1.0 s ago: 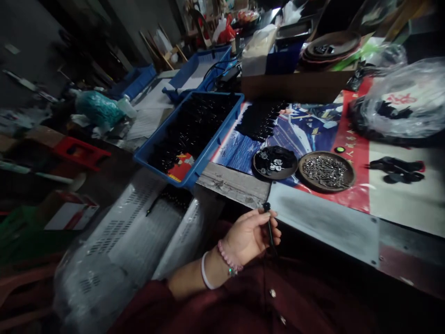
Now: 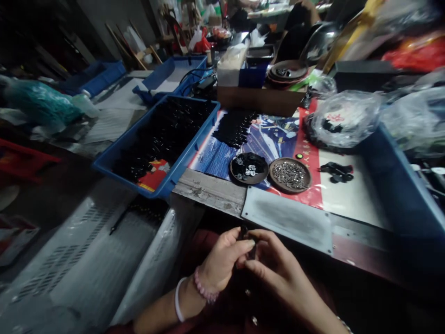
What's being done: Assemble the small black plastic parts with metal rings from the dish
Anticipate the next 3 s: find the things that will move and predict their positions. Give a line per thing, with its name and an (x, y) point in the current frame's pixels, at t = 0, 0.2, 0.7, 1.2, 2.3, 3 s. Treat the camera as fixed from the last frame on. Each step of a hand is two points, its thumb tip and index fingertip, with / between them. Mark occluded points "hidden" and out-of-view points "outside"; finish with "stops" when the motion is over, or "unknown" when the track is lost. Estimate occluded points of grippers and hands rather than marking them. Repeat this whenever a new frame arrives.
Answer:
thin black plastic arm: (243, 243) (237, 241) (238, 249) (229, 244) (248, 263) (249, 254)
flat black plastic strip: (249, 252) (241, 252) (242, 263) (234, 257) (245, 282) (239, 280)
left hand: (254, 241)/(254, 242) (243, 231)/(245, 241) (246, 244)/(246, 247) (237, 240)/(239, 244) (262, 262)/(256, 264) (262, 251)/(256, 258)
right hand: (245, 258)/(245, 237) (264, 241)/(261, 230) (259, 175)/(257, 178) (257, 167)/(258, 171) (260, 252)/(255, 260) (262, 251)/(254, 254)

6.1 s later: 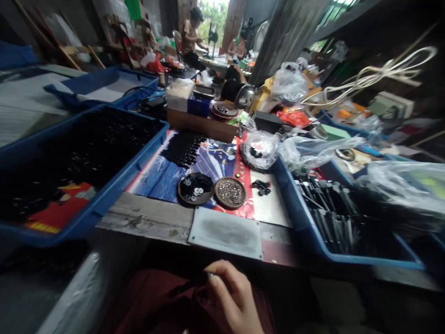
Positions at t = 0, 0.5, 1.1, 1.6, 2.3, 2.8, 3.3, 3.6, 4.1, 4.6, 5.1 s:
thin black plastic arm: (186, 287) (184, 284) (201, 282) (203, 286) (203, 291) (193, 298) (205, 294) (207, 303) (206, 297) (204, 292) (207, 296)
round black plastic cap: hidden hidden hidden hidden hidden (253, 187) (242, 257) (223, 284) (219, 284) (214, 294) (215, 299)
right hand: (211, 275)/(204, 277) (207, 275)/(200, 276) (217, 279)/(209, 280) (216, 280)/(214, 270) (213, 278)/(210, 279) (253, 194)/(254, 195) (244, 251)/(242, 249) (227, 273)/(223, 272) (223, 273)/(217, 272) (217, 283)/(213, 291) (217, 285)/(214, 299)

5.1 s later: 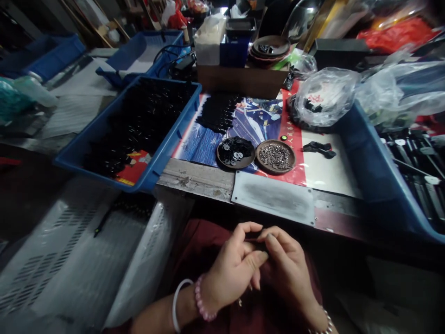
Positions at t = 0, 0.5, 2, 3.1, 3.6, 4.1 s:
thin black plastic arm: (254, 241) (252, 241) (238, 210) (262, 246) (257, 249) (254, 258)
round black plastic cap: (262, 245) (259, 244) (238, 214) (267, 245) (261, 248) hidden
left hand: (269, 250)/(261, 234) (264, 248)/(261, 230) (241, 220)/(241, 216) (268, 250)/(266, 245) (264, 249)/(263, 260) (261, 261)/(264, 259)
right hand: (264, 235)/(261, 245) (262, 227)/(257, 239) (255, 214)/(255, 218) (274, 234)/(265, 232) (266, 245)/(261, 247) (265, 256)/(262, 261)

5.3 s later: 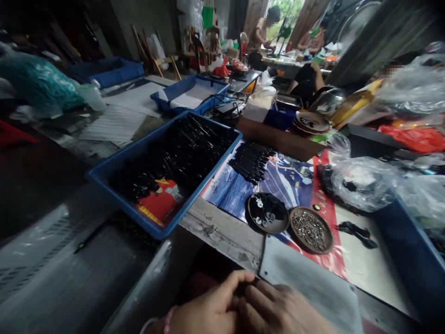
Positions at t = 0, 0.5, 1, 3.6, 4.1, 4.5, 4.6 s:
thin black plastic arm: hidden hidden hidden hidden (187, 176) (261, 265) (264, 271)
right hand: (243, 311)/(243, 313) (254, 187)/(256, 187) (249, 180)/(248, 179) unknown

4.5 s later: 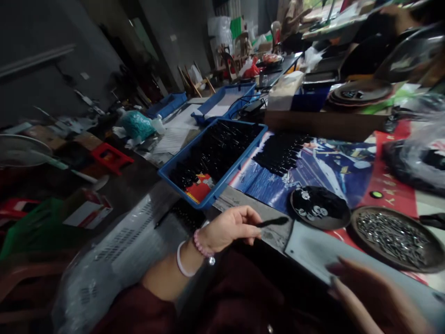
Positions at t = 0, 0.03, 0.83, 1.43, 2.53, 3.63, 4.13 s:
thin black plastic arm: (268, 224) (271, 229) (281, 222) (283, 236) (295, 275) (298, 269) (279, 276)
flat black plastic strip: hidden hidden hidden hidden hidden (307, 290) (289, 300)
left hand: (265, 231)/(258, 222) (269, 236)/(263, 227) (284, 228)/(277, 221) (282, 244)/(277, 239) (308, 280)/(306, 281) (319, 282)/(317, 282) (298, 280)/(297, 285)

